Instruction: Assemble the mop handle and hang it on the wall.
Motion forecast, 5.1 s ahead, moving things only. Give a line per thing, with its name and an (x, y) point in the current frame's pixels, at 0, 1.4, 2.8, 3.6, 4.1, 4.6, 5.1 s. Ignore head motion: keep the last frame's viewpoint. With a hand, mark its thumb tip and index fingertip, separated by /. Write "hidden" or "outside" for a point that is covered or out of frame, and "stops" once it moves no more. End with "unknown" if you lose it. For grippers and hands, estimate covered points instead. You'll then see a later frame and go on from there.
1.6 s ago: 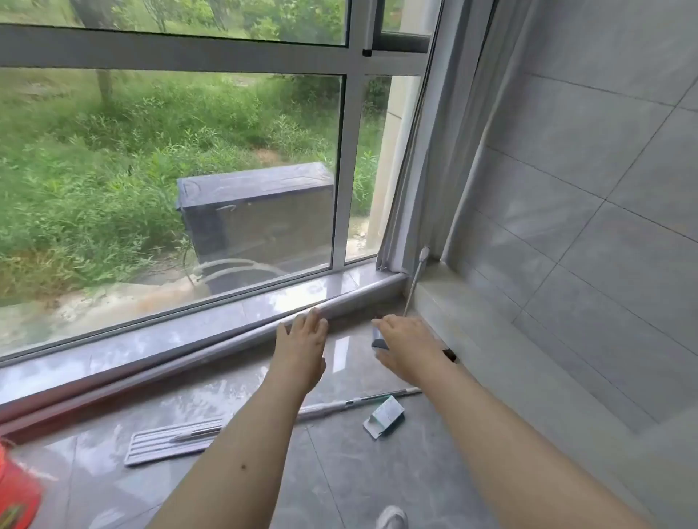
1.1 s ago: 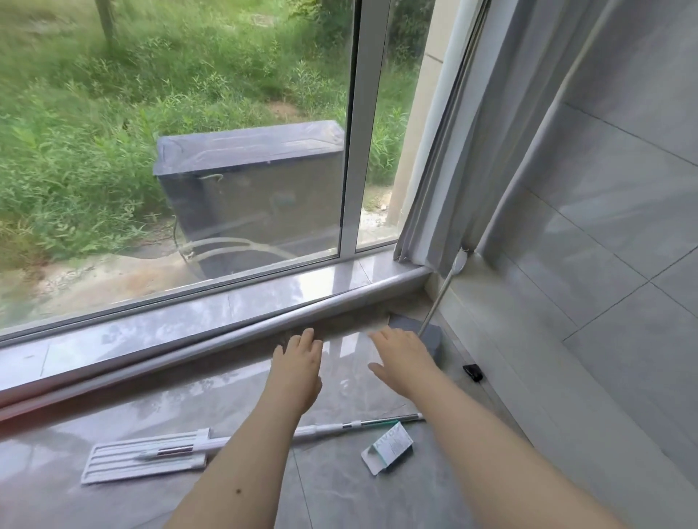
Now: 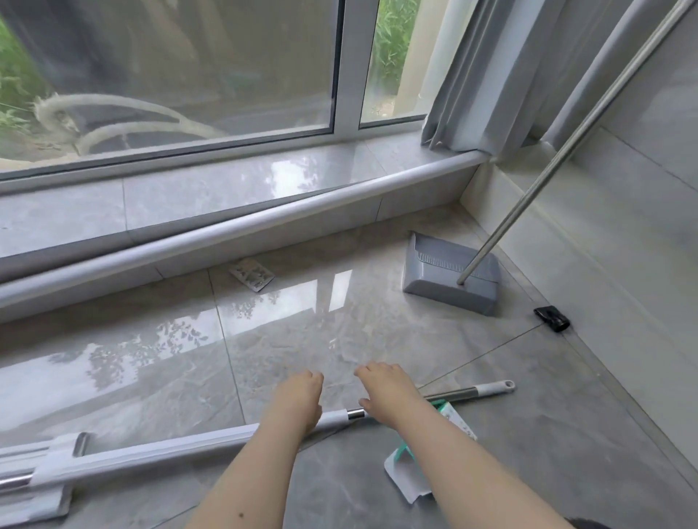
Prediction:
white flat mop with steel handle: (234, 435) (233, 407) hidden hidden hidden hidden hidden
right hand: (361, 395)/(359, 370) (370, 366)/(360, 356) unknown

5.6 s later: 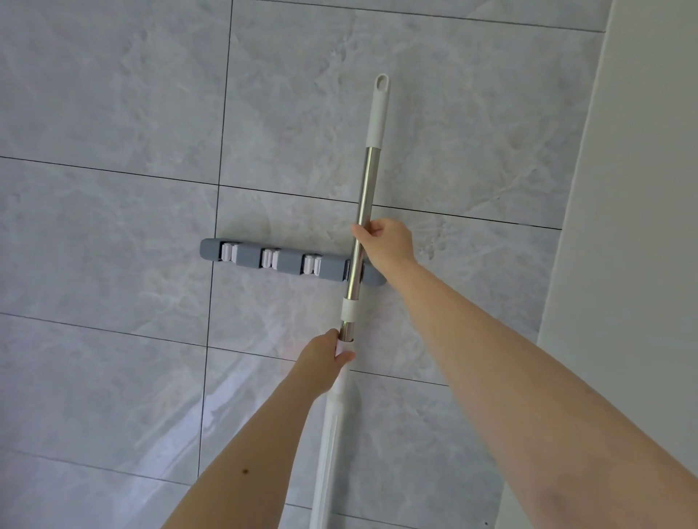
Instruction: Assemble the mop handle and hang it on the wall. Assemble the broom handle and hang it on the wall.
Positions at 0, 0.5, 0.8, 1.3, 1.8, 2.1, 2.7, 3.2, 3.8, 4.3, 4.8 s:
white flat mop with steel handle: (338, 387) (339, 389) (340, 385) (335, 386) (333, 438) (333, 438) (333, 438) hidden hidden hidden hidden
left hand: (351, 350)/(338, 353) (353, 353)/(337, 347) (350, 350)/(335, 346) (347, 349)/(331, 348) (301, 367)/(294, 374) (229, 396)/(227, 404) unknown
right hand: (354, 225)/(359, 239) (352, 226)/(362, 233) (355, 230)/(365, 237) (355, 245)/(368, 244) (360, 333)/(378, 321) (299, 374)/(317, 360) outside unknown

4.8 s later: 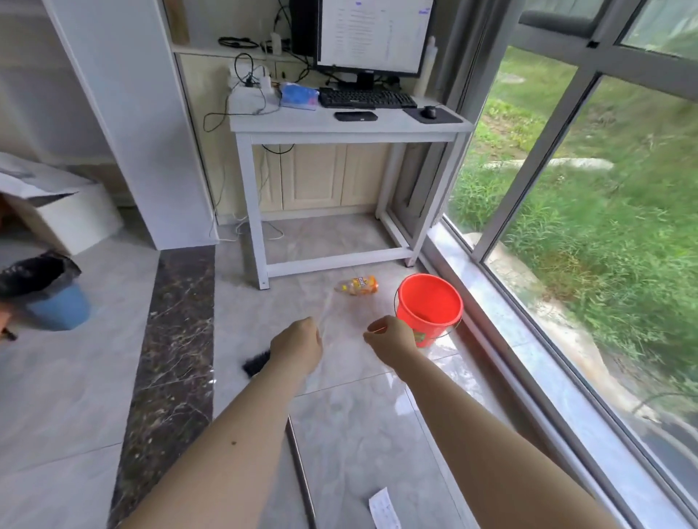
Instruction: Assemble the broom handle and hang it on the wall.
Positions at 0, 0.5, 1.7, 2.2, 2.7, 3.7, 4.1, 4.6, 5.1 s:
gray broom with black bristles: (293, 442) (293, 442) (293, 442) (299, 442) (310, 436) (425, 365) (569, 356) outside outside
left hand: (313, 330)/(311, 333) (301, 349)/(298, 352) (298, 457)/(305, 456) (298, 462)/(307, 457) (315, 447)/(326, 440) (404, 372)/(405, 366) (507, 362)/(506, 357) outside unknown
right hand: (367, 333)/(367, 328) (331, 358)/(333, 357) (310, 482)/(314, 478) (308, 496)/(312, 490) (329, 474)/(335, 475) (459, 364)/(457, 350) (628, 340)/(654, 346) outside unknown

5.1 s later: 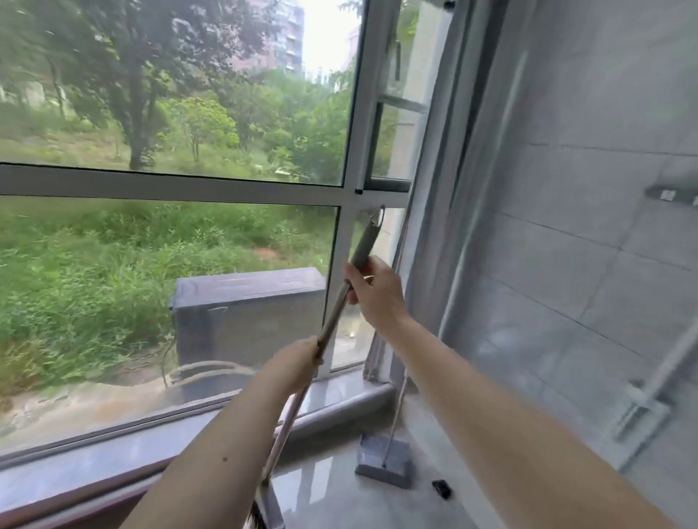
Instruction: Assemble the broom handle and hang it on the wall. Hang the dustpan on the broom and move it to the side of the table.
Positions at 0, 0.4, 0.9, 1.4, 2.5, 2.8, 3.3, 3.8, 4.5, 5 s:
gray broom with black bristles: (302, 393) (488, 341) (597, 313) (624, 262) (647, 225) (645, 224) (644, 225) (647, 227) (644, 240) (644, 240)
left hand: (320, 358)/(318, 356) (483, 323)/(480, 322) (597, 304)/(586, 301) (633, 256)/(628, 255) (658, 216)/(644, 217) (655, 216)/(642, 217) (654, 216)/(642, 217) (641, 220)/(639, 218) (582, 222)/(584, 219) (500, 249)/(499, 249)
right hand: (347, 264)/(349, 275) (530, 242)/(530, 252) (648, 226)/(648, 231) (679, 189)/(680, 194) (676, 160)/(678, 167) (679, 157)/(682, 163) (682, 161)/(690, 167) (679, 178)/(683, 176) (620, 208)/(625, 201) (541, 240)/(539, 236)

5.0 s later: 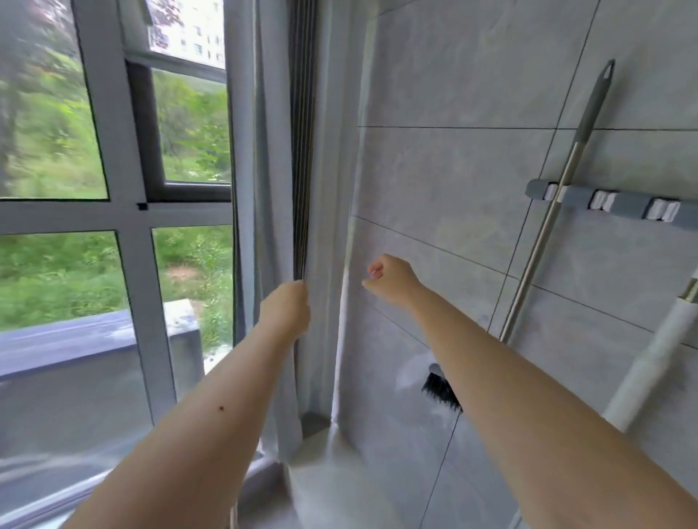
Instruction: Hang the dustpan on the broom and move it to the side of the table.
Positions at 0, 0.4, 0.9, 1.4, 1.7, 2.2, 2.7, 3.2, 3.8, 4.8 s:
left hand: (296, 301)/(302, 300) (175, 390)/(176, 383) (145, 454)/(151, 445) (184, 463)/(182, 460) (204, 466)/(202, 464) (221, 478)/(220, 489) (180, 497)/(181, 499) outside outside unknown
right hand: (368, 280)/(371, 271) (256, 379)/(261, 370) (229, 438)/(231, 434) (235, 450)/(232, 449) (239, 454)/(240, 451) (237, 469)/(235, 469) (197, 474)/(193, 480) outside outside unknown

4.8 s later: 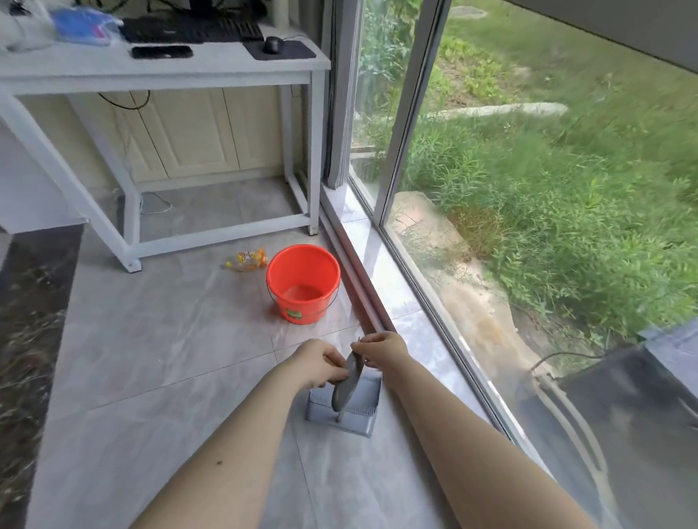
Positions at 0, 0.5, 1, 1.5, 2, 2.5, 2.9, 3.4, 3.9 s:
gray long-handled dustpan: (342, 401) (335, 350) (340, 338) (336, 345) (328, 344) (356, 345) (358, 384) (339, 285) (343, 287)
left hand: (346, 374)/(347, 369) (310, 287)/(318, 283) (310, 238)/(314, 232) (315, 220)/(322, 218) (298, 214)/(306, 212) (281, 225)/(286, 225) (276, 240)/(281, 239) (275, 262)/(270, 266) (273, 264)/(272, 268)
right hand: (349, 346)/(360, 345) (333, 273)/(340, 274) (335, 236)/(336, 249) (340, 218)/(338, 223) (335, 207)/(333, 215) (317, 214)/(319, 221) (312, 232)/(309, 237) (313, 249)/(310, 254) (317, 254)/(316, 257)

